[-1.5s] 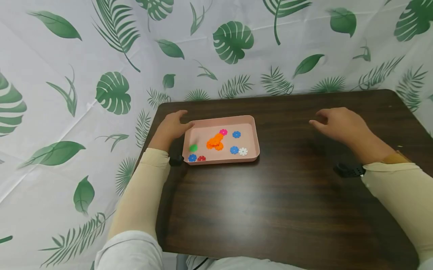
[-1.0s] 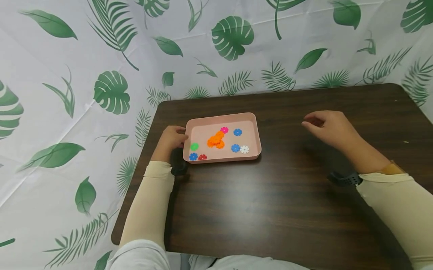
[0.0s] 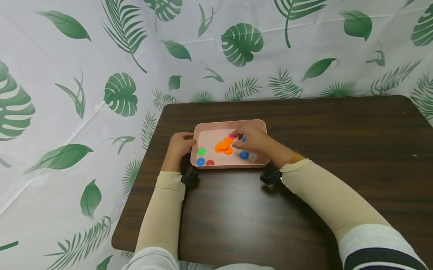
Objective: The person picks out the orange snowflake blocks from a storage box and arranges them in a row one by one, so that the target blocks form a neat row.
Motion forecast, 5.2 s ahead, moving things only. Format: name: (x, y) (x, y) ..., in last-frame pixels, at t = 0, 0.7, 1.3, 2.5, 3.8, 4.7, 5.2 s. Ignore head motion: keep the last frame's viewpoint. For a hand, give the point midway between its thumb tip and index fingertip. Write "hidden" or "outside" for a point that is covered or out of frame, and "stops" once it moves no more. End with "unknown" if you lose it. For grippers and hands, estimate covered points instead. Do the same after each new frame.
orange snowflake block: (224, 146) (225, 144) (225, 145) (276, 124) (314, 145) stops
right hand: (234, 141) (226, 147) (225, 147) (277, 126) (315, 145) (276, 129) (236, 139)

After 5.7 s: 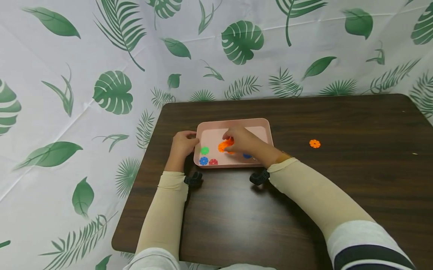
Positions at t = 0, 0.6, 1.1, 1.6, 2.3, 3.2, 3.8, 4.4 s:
orange snowflake block: (227, 146) (226, 145) (225, 146) (226, 145) (225, 145) (226, 144) (229, 141) (268, 117)
right hand: (226, 145) (225, 147) (225, 148) (225, 148) (225, 147) (226, 145) (228, 143) (269, 119)

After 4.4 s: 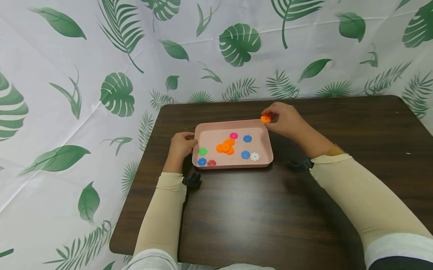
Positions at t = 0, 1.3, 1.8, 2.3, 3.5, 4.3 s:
orange snowflake block: (266, 119) (325, 143) stops
right hand: (267, 120) (325, 143) (323, 143) (321, 132) (246, 131) (228, 148)

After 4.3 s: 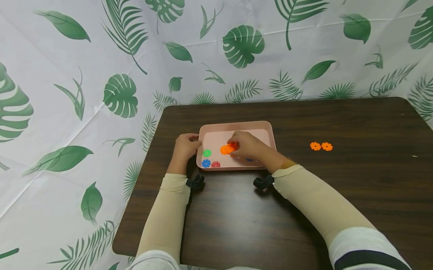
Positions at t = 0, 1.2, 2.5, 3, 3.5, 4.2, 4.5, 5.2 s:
orange snowflake block: (231, 148) (232, 147) (268, 127) (316, 131) (339, 144) (340, 147) stops
right hand: (231, 149) (232, 150) (270, 129) (317, 133) (339, 144) stops

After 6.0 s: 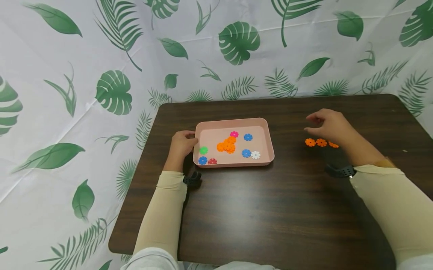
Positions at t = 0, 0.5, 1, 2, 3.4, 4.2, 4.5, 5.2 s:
orange snowflake block: (228, 146) (228, 146) (228, 146) (230, 144) (241, 133) (323, 123) (343, 135) (346, 143)
right hand: (308, 125) (274, 122) (243, 136) (229, 148) (242, 135) (322, 125) (344, 135) (348, 143)

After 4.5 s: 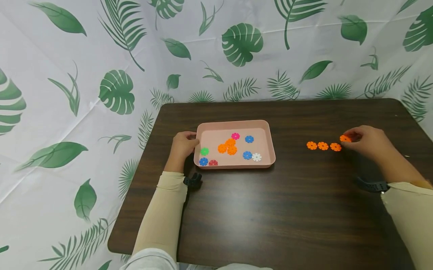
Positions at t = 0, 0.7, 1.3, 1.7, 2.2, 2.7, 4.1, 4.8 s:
orange snowflake block: (345, 139) (348, 147) stops
right hand: (346, 139) (350, 147) (349, 148) (341, 138) (307, 126) (266, 126) (234, 150) (235, 151)

